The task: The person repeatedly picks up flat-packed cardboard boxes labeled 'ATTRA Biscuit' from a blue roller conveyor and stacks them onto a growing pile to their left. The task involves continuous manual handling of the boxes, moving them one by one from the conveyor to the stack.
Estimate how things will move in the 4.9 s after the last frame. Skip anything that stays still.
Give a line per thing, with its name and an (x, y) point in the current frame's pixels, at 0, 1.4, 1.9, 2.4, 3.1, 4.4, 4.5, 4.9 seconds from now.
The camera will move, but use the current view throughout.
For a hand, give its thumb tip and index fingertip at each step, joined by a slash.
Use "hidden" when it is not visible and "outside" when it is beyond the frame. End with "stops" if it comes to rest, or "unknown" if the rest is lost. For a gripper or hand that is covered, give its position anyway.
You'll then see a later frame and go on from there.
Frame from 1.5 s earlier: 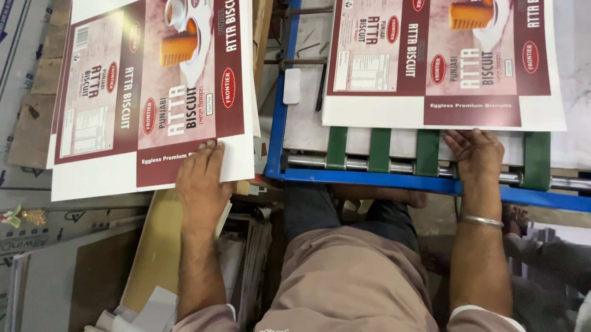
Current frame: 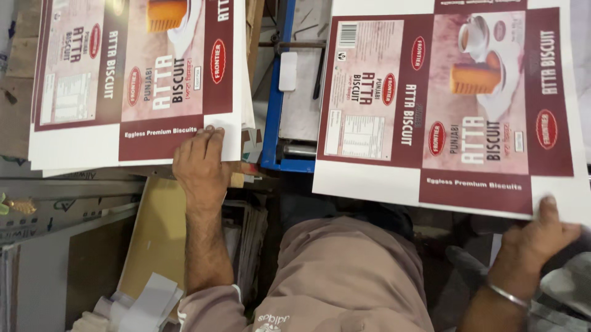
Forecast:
printed biscuit carton sheet: (448, 100) outside outside hidden hidden hidden hidden hidden
printed biscuit carton sheet: (137, 57) (311, 89) (444, 99) (440, 87) (441, 39) hidden hidden hidden
printed biscuit carton sheet: hidden (135, 48) (135, 48) (135, 48) (139, 65) (442, 109) (441, 108) (441, 69)
left hand: (217, 145)/(220, 129) (288, 190)/(273, 155) (217, 134)/(216, 117) (213, 136)/(213, 115) (199, 150)/(202, 123) (217, 135)/(218, 123) (214, 137)/(217, 125) (218, 145)/(219, 126)
right hand: (544, 201)/(564, 190) (460, 148)/(465, 134) (547, 204)/(560, 198) (557, 179)/(565, 168) (445, 160)/(437, 153) (545, 220)/(560, 206) (543, 217)/(561, 202) (553, 147)/(569, 142)

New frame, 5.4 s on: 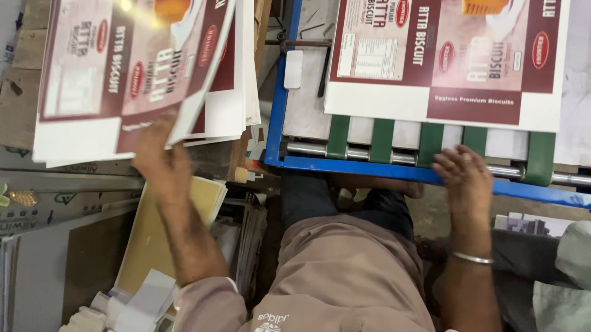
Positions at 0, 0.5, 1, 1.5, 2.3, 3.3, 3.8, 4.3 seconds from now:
printed biscuit carton sheet: (134, 57) (309, 80) (458, 87) (449, 91) (450, 31) hidden hidden hidden
printed biscuit carton sheet: hidden (135, 51) (135, 51) (135, 51) (145, 57) (454, 91) (449, 89) (454, 43)
left hand: (182, 133)/(178, 113) (321, 187)/(312, 148) (224, 129)/(223, 109) (227, 141)/(213, 116) (208, 136)/(196, 116) (231, 133)/(233, 110) (231, 137)/(223, 111) (229, 149)/(224, 116)
right hand: (463, 152)/(456, 146) (428, 150)/(436, 133) (547, 191)/(570, 182) (541, 193)/(563, 172) (425, 163)/(415, 152) (557, 195)/(575, 187) (550, 194)/(573, 175) (504, 150)/(493, 146)

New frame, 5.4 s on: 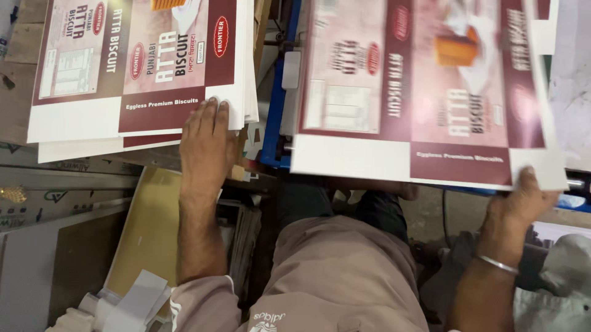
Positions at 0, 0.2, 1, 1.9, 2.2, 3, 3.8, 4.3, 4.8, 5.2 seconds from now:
printed biscuit carton sheet: (420, 72) (455, 92) (446, 63) (456, 25) (456, 25) (456, 25) hidden hidden hidden hidden
printed biscuit carton sheet: (139, 39) (139, 39) (139, 39) (246, 69) (377, 77) (443, 97) outside stops
printed biscuit carton sheet: hidden hidden hidden (146, 52) (146, 52) (146, 52) (146, 52) (153, 48) (322, 75) (447, 93)
left hand: (230, 135)/(224, 102) (229, 128)/(225, 109) (227, 144)/(216, 118) (356, 194)/(349, 149) (259, 147)/(238, 113) (226, 139)/(233, 122) (237, 154)/(230, 123) (202, 143)/(201, 116) (324, 183)/(319, 145) (225, 133)/(225, 112)
right hand: (527, 167)/(547, 153) (544, 201)/(563, 190) (537, 152)/(543, 151) (380, 161)/(376, 145) (506, 157)/(524, 141) (523, 202)/(540, 189) (441, 168)/(435, 160) (401, 173)/(436, 145) (443, 152)/(445, 142) (526, 181)/(542, 171)

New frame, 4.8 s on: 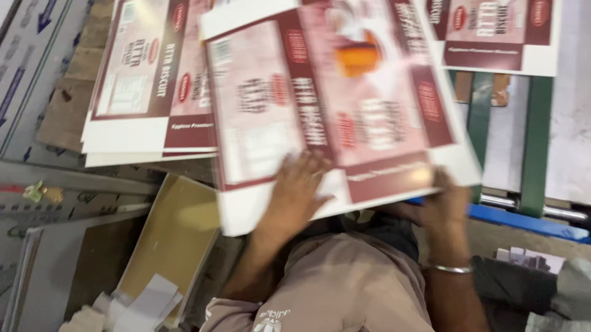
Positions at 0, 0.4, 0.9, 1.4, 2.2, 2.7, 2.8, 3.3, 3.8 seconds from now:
printed biscuit carton sheet: (332, 100) (447, 118) (451, 98) (448, 25) (448, 25) (448, 25) (448, 25) hidden hidden
printed biscuit carton sheet: (171, 63) (171, 63) (171, 63) (188, 77) (412, 96) (444, 138) (445, 133) (449, 90) (444, 54)
left hand: (332, 196)/(328, 161) (243, 148)/(244, 129) (254, 167)/(259, 151) (215, 152)/(216, 134) (270, 161)/(260, 133) (258, 168)/(260, 146) (258, 167)/(257, 145) (251, 172)/(252, 148) (249, 150)/(245, 132)
right hand: (445, 172)/(446, 163) (526, 203)/(542, 194) (536, 166)/(551, 161) (438, 174)/(431, 168) (516, 181)/(530, 171) (531, 235)/(548, 221) (534, 229)/(552, 213) (509, 170)/(504, 163) (406, 178)/(399, 170)

